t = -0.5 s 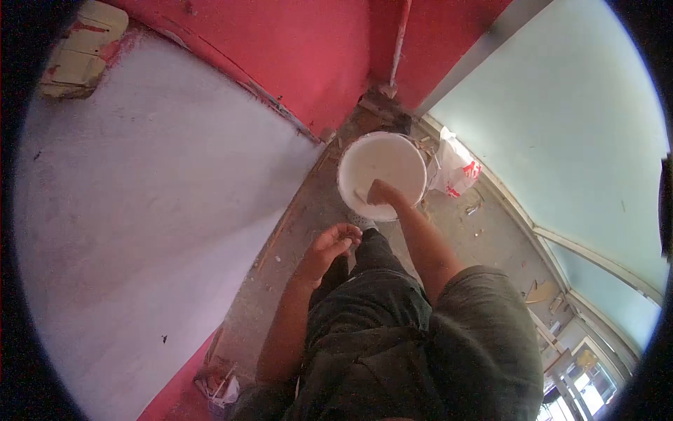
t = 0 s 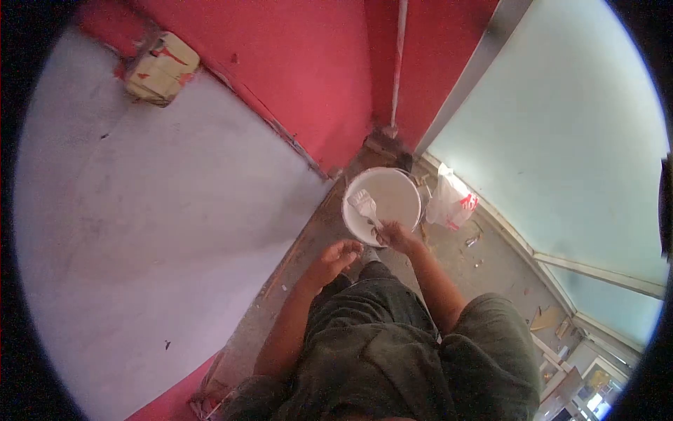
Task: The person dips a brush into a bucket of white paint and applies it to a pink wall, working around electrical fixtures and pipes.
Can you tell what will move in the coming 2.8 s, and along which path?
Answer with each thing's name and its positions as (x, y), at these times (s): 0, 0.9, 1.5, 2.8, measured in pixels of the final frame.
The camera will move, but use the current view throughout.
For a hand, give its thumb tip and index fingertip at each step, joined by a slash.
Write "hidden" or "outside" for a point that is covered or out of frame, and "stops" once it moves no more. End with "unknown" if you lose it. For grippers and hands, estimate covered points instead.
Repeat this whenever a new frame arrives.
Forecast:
paintbrush coated in white paint: (366, 208) (286, 162) hidden hidden
left hand: (354, 255)/(360, 249) (256, 306)/(247, 280) unknown
right hand: (380, 226)/(372, 226) (319, 185)/(311, 185) unknown

